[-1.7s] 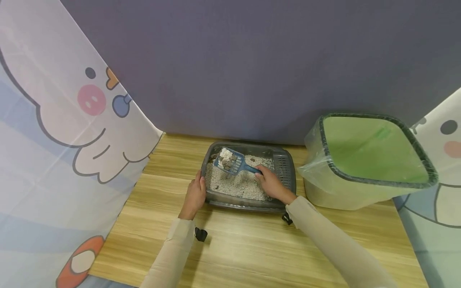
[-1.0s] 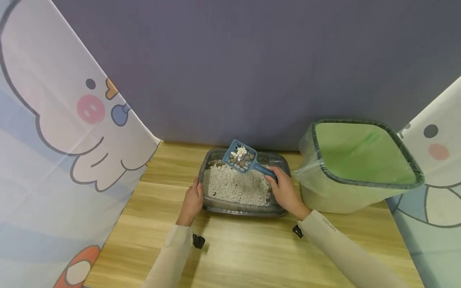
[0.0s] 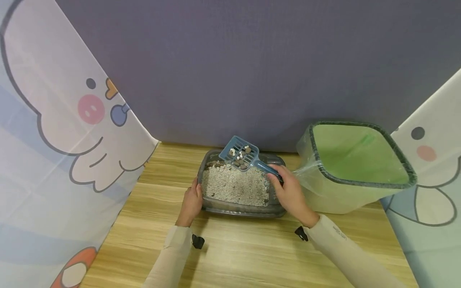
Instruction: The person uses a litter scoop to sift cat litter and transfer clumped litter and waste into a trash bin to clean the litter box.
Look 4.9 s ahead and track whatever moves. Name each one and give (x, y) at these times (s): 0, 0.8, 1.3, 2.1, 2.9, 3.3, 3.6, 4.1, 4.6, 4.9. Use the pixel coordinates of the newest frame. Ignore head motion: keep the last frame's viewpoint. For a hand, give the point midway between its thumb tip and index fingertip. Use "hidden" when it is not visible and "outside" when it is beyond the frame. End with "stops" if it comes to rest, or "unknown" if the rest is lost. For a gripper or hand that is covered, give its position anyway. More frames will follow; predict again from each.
blue slotted litter scoop: (245, 156) (342, 134) (360, 139) (259, 169) (252, 170) (252, 170) (246, 168) (237, 167) (224, 168) (221, 176)
right hand: (269, 172) (372, 155) (397, 163) (286, 180) (265, 173) (265, 172) (260, 167) (250, 168) (235, 169) (235, 178)

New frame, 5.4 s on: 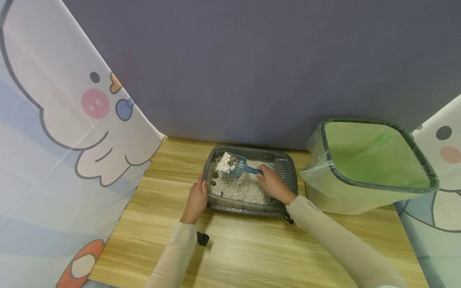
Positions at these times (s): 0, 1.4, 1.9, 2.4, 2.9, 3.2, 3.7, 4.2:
blue slotted litter scoop: (237, 166) (244, 165) (248, 161) (249, 155) (278, 143) (324, 130) (375, 135) (379, 136)
right hand: (255, 175) (267, 173) (269, 172) (274, 169) (314, 159) (365, 151) (413, 158) (432, 160)

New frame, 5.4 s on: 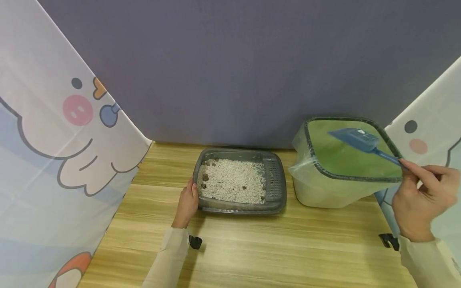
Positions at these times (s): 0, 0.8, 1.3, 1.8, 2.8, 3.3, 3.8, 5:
blue slotted litter scoop: (362, 142) (342, 139) (261, 181) (256, 191) (235, 189) (223, 184) (217, 177) (218, 181)
right hand: (418, 162) (388, 164) (281, 186) (265, 191) (249, 194) (237, 189) (233, 181) (237, 188)

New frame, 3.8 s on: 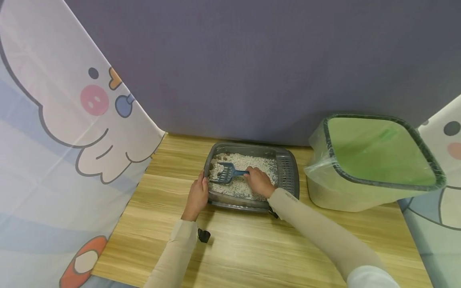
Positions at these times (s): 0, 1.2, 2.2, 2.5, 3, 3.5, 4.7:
blue slotted litter scoop: (228, 173) (229, 177) (244, 154) (249, 153) (252, 157) (257, 153) (377, 135)
right hand: (244, 177) (247, 185) (264, 172) (269, 170) (271, 169) (278, 169) (421, 159)

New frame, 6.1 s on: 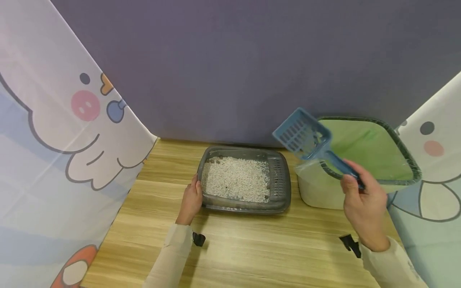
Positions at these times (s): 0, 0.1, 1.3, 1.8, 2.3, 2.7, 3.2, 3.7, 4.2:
blue slotted litter scoop: (310, 141) (283, 152) (231, 189) (225, 189) (229, 182) (231, 167) (238, 158) (242, 156) (260, 143)
right hand: (350, 168) (325, 173) (244, 192) (235, 195) (244, 189) (250, 181) (261, 174) (267, 171) (289, 162)

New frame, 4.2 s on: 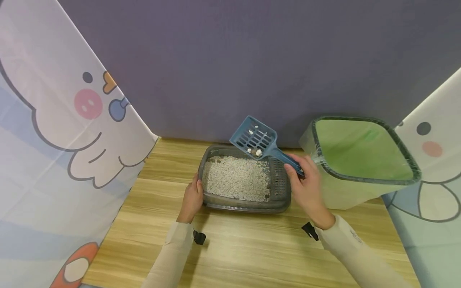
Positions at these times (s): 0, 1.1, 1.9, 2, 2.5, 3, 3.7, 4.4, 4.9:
blue slotted litter scoop: (260, 142) (375, 139) (264, 164) (257, 169) (246, 175) (234, 167) (230, 163) (227, 161) (226, 162)
right hand: (289, 161) (415, 166) (295, 181) (283, 184) (259, 180) (245, 168) (244, 161) (241, 158) (239, 160)

